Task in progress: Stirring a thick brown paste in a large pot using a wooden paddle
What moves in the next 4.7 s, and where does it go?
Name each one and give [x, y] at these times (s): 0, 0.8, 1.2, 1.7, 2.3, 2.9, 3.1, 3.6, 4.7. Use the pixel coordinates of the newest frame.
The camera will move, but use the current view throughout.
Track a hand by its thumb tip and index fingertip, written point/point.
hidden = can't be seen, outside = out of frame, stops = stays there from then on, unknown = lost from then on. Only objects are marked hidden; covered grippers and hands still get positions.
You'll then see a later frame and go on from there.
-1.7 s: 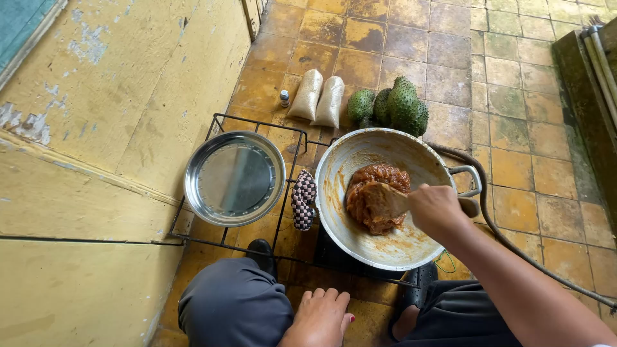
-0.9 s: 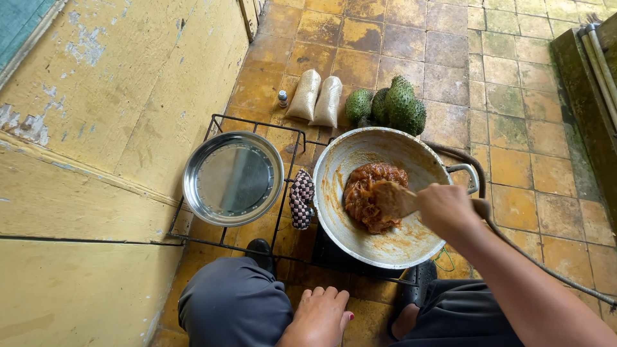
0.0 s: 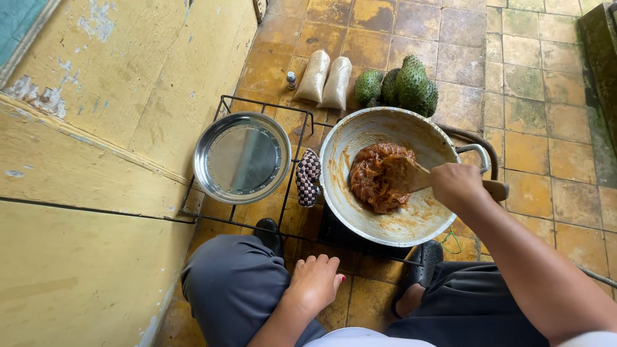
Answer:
wooden paddle: [431, 179] [476, 180] [466, 193] [468, 182] [413, 149] [411, 198] [406, 176] [481, 163] [371, 200]
left hand: [341, 276]/[333, 270] [355, 238]/[346, 213] [317, 187]/[289, 169] [310, 184]/[292, 175] [313, 184]/[297, 175] [318, 185]/[303, 175] [315, 183]/[300, 172] stops
right hand: [452, 181]/[448, 193] [484, 186]/[489, 193] [470, 200]/[477, 208] [471, 189]/[479, 189] [427, 157]/[419, 147] [420, 208]/[417, 196] [419, 186]/[417, 180] [492, 171]/[491, 173] [369, 200]/[372, 212]

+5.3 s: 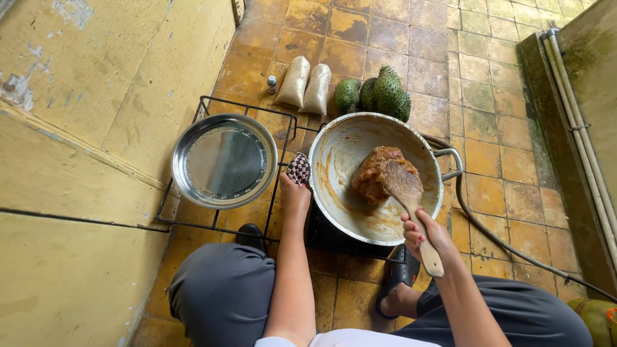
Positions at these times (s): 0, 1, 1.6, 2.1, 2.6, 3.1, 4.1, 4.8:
wooden paddle: [412, 207] [423, 212] [448, 195] [361, 200] [404, 204] [448, 178] [430, 216] [357, 177]
right hand: [417, 209]/[403, 216] [443, 233]/[446, 239] [446, 203]/[454, 198] [357, 200]/[361, 213] [410, 200]/[393, 207] [457, 187]/[428, 198] [440, 221]/[442, 225] [356, 179]/[355, 187]

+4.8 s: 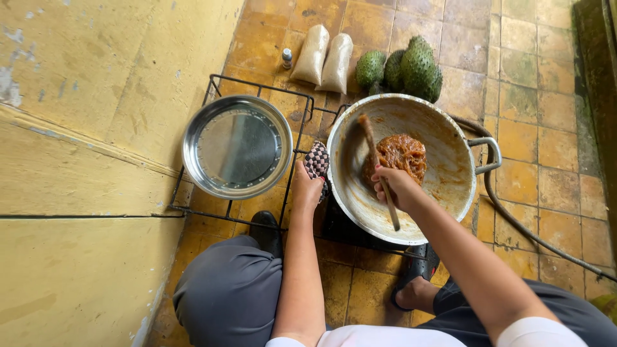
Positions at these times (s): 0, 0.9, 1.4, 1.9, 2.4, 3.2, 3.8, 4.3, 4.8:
wooden paddle: [378, 169] [409, 204] [436, 226] [394, 212] [390, 155] [404, 175] [431, 212] [492, 186] [484, 179]
right hand: [377, 171]/[375, 180] [417, 204]/[399, 213] [442, 232]/[429, 244] [403, 221]/[407, 228] [388, 166]/[395, 178] [406, 169]/[396, 182] [432, 213]/[425, 225] [498, 194]/[498, 187] [491, 189]/[497, 192]

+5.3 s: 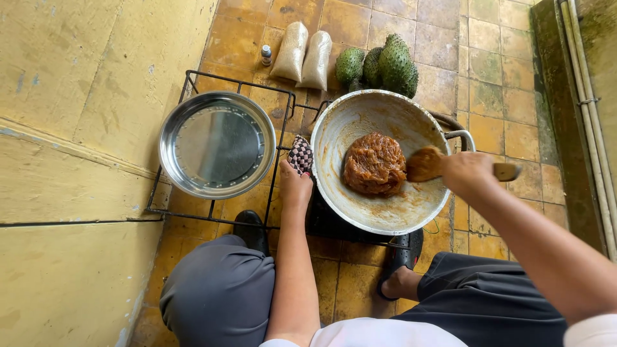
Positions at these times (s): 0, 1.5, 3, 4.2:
wooden paddle: [453, 168] [457, 192] [462, 171] [443, 180]
right hand: [455, 169]/[463, 177] [457, 196]/[464, 194] [465, 171]/[470, 175] [450, 198]/[444, 169]

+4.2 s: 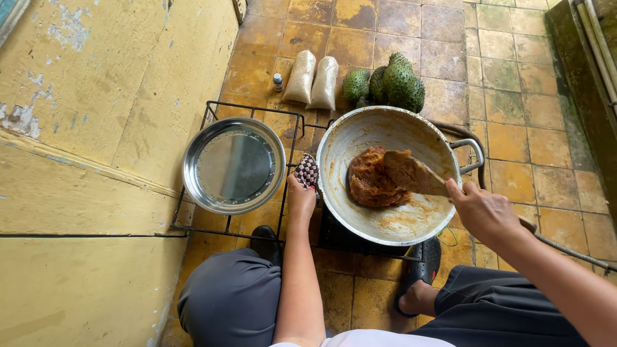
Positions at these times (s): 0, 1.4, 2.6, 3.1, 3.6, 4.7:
wooden paddle: [448, 189] [390, 179] [461, 213] [409, 180] [450, 192] [406, 160]
right hand: [457, 207]/[449, 178] [394, 176]/[378, 178] [472, 223]/[481, 221] [413, 190]/[413, 180] [466, 197]/[456, 185] [403, 171]/[407, 170]

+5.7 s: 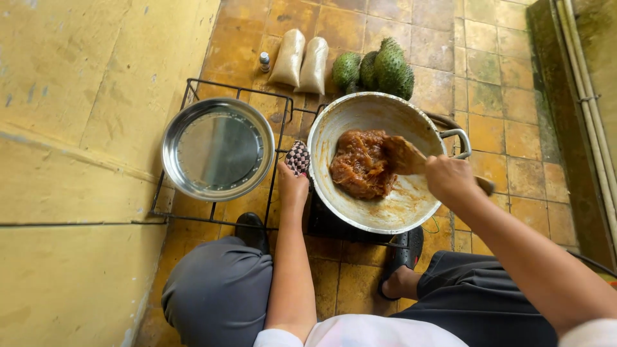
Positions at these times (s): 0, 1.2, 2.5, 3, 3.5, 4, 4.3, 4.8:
wooden paddle: [431, 167] [403, 163] [439, 181] [381, 180] [407, 186] [457, 197] [405, 173] [465, 174]
right hand: [438, 170]/[437, 179] [403, 179]/[410, 173] [444, 191]/[445, 186] [390, 190]/[389, 179] [411, 189]/[414, 191] [470, 206]/[468, 211] [408, 182]/[409, 180] [466, 182]/[476, 195]

